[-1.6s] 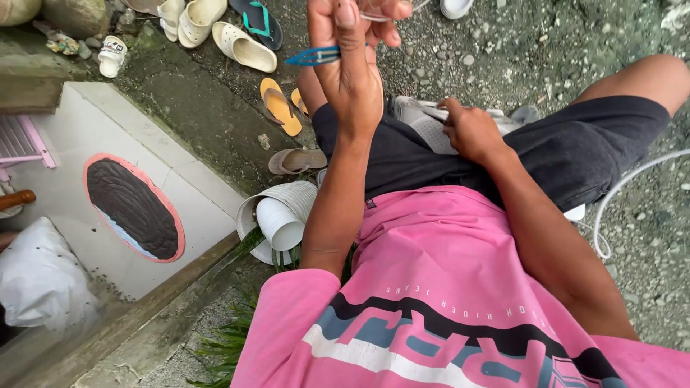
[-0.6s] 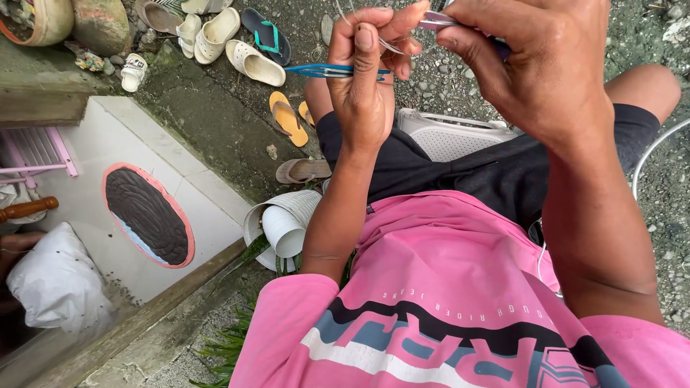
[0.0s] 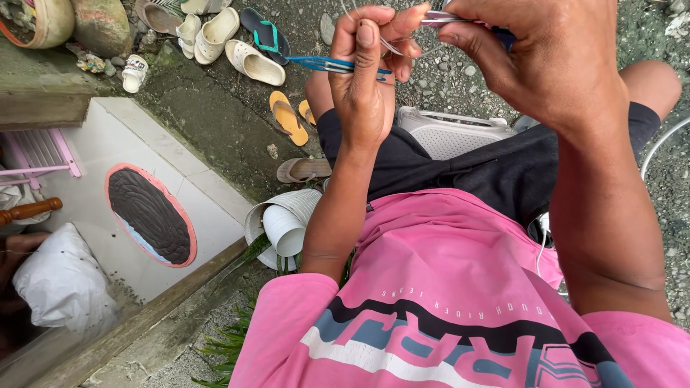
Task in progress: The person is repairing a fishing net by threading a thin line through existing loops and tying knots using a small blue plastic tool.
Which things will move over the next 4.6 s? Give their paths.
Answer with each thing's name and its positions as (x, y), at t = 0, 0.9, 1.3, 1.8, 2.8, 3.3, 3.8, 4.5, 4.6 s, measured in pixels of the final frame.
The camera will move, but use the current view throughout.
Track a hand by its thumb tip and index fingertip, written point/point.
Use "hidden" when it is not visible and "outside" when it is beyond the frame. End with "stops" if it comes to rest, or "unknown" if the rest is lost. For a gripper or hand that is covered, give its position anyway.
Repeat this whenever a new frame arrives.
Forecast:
blue plastic netting needle: (337, 66) (337, 74) (332, 78) (345, 79) (327, 71) (329, 62) (352, 74) stops
small blue-handled scissors: (472, 27) (470, 48) (469, 57) (467, 59) (463, 88) (437, 84) (462, 90) stops
clear fishing net with edge line: (397, 52) (397, 51) (390, 54) (401, 56) (396, 46) (402, 44) (426, 57) (428, 71) (427, 69)
left hand: (367, 31)/(386, 23) (365, 36)/(384, 22) (358, 42)/(372, 28) (371, 44)/(390, 34) (350, 34)/(366, 20) (351, 32)/(365, 16) (379, 50)/(394, 44) stops

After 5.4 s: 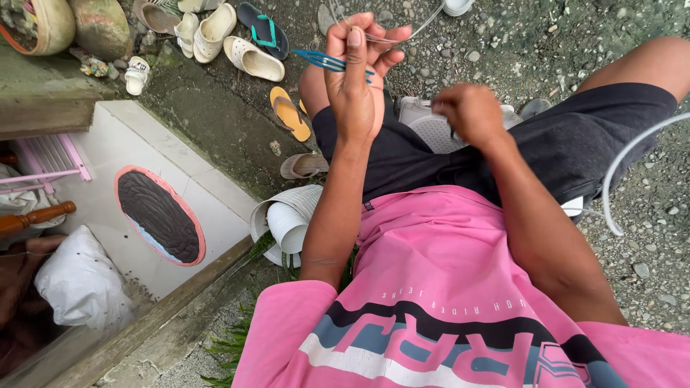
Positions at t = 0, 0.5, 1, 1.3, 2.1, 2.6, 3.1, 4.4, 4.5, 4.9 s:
blue plastic netting needle: (334, 65) (325, 56) (332, 58) (338, 52) (352, 38) (365, 54) (363, 61) (373, 79) (369, 80) (374, 71)
small blue-handled scissors: (444, 126) (438, 144) stops
clear fishing net with edge line: (397, 41) (391, 39) (404, 43) (403, 55) (438, 33) (444, 62) (444, 77) (449, 90) (444, 89) (453, 71)
left hand: (357, 35)/(369, 22) (349, 28)/(358, 20) (360, 38)/(367, 35) (362, 31)/(370, 34) (373, 12)/(384, 18) (386, 36)/(396, 49) (386, 42)/(397, 56) (394, 57)/(403, 70) (390, 57)/(400, 71) (395, 45)/(406, 55)
right hand: (434, 105)/(434, 104) (422, 59)/(423, 69) (428, 37)/(426, 35) (423, 46)/(422, 48) (482, 25)/(484, 30) (477, 45)/(487, 48) (476, 59)/(485, 62) (473, 73)/(487, 68) (469, 72)/(483, 70) (487, 53)/(497, 57)

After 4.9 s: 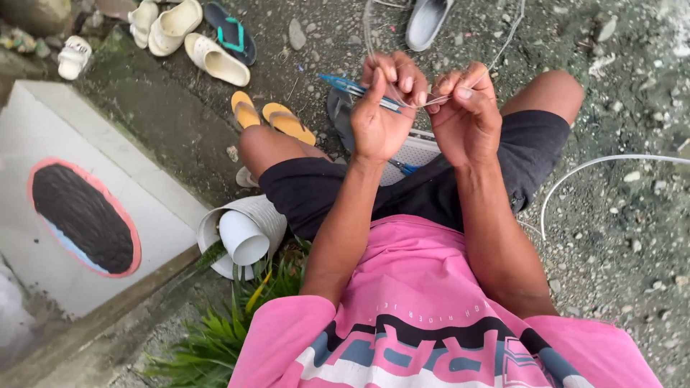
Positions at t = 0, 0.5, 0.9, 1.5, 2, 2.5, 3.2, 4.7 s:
blue plastic netting needle: (361, 93) (357, 76) (362, 81) (365, 84) (359, 88) (359, 83) hidden (512, 43)
clear fishing net with edge line: (428, 102) (430, 81) (431, 78) (437, 84) (430, 87) (420, 74) (376, 52) (440, 49)
left hand: (382, 73)/(391, 83) (384, 57)/(393, 65) (386, 61)/(396, 69) (390, 66)/(396, 70) (387, 70)/(395, 75) (385, 66)/(393, 69) (350, 53)/(324, 32) (442, 113)/(442, 65)
right hand: (456, 91)/(463, 95) (466, 73)/(477, 77) (469, 67)/(481, 73) (470, 70)/(481, 75) (464, 72)/(475, 77) (464, 71)/(480, 61) (398, 179)/(370, 156) (526, 35)/(508, 15)

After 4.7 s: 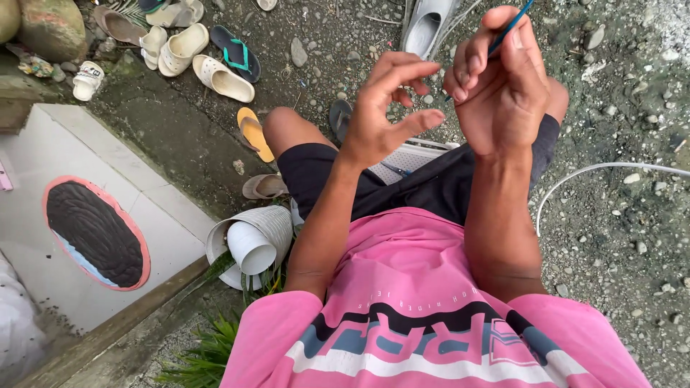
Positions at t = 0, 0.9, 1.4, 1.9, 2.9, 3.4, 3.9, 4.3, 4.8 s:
blue plastic netting needle: (496, 45) (432, 98) (475, 81) (479, 80) (480, 75) (470, 83) (484, 107) (516, 73) (503, 51)
clear fishing net with edge line: (431, 54) (404, 88) (420, 85) (434, 71) (432, 70) (434, 72) (419, 94) (424, 92) (432, 84)
left hand: (436, 113)/(434, 69) (398, 98)/(398, 105) (398, 68)/(379, 54) (421, 85)/(429, 70) (417, 65)/(425, 61) (421, 78)/(423, 72) (403, 90)/(408, 88) (417, 97)/(422, 92) (430, 98)/(431, 81)
right hand: (508, 38)/(491, 21) (405, 99)/(410, 90) (441, 74)/(444, 76) (452, 72)/(452, 78) (454, 70)/(452, 74) (449, 77)/(445, 71) (479, 102)/(477, 55) (550, 52)/(507, 37) (549, 16)/(496, 11)

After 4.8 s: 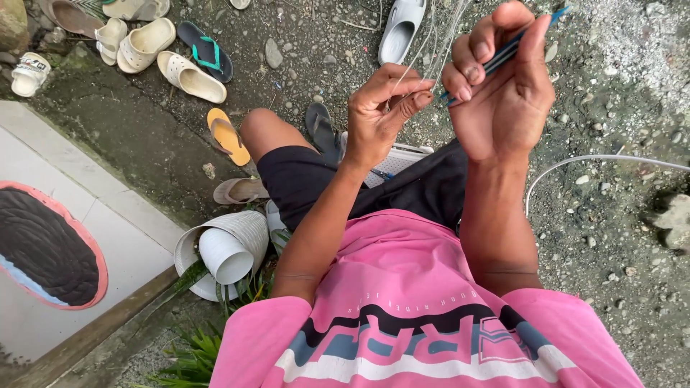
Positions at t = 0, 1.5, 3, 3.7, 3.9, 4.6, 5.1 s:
blue plastic netting needle: (502, 56) (463, 102) (413, 137) (421, 115) (439, 98) (442, 143) (463, 92)
clear fishing net with edge line: (429, 86) (408, 88) (419, 88) (423, 85) (426, 86) (406, 101) (404, 78)
left hand: (427, 100)/(428, 84) (397, 90)/(404, 82) (407, 92)/(411, 86) (411, 93)/(415, 86) (414, 91)/(418, 85) (393, 97)/(398, 97) (390, 101)/(391, 100)
right hand: (545, 25)/(498, 18) (420, 84)/(423, 83) (424, 173)/(411, 168) (420, 111)/(462, 94) (439, 108)/(461, 80) (412, 126)/(406, 124) (412, 69)/(419, 74)

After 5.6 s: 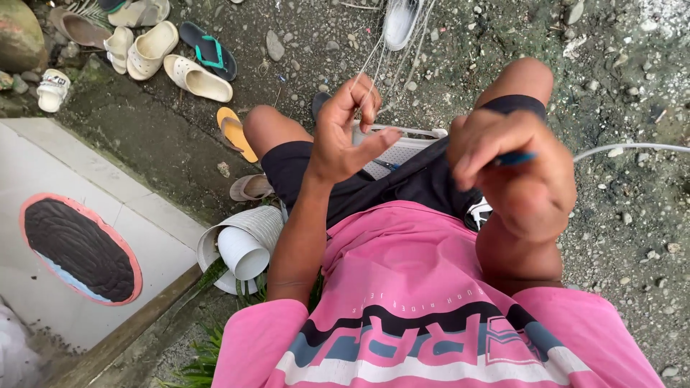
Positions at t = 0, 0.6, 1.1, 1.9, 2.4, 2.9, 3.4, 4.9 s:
blue plastic netting needle: (511, 158) (376, 92) (367, 119) (454, 122) (454, 64) (573, 71) (538, 104) (441, 99)
clear fishing net with edge line: (377, 95) (361, 83) (377, 78) (363, 68) (406, 109) (484, 45) (475, 72) (403, 101)
left hand: (394, 130)/(365, 123) (345, 92)/(351, 112) (351, 101)/(367, 106) (345, 91)/(351, 103) (365, 71)/(371, 86) outside (437, 12)/(472, 6) (399, 104)/(388, 100)
right hand: (541, 183)/(474, 163) (377, 80)/(376, 83) (354, 190)/(338, 173) (437, 117)/(417, 90) (451, 35)/(423, 39) (556, 39)/(550, 47) (508, 74)/(501, 81) (453, 95)/(458, 97)

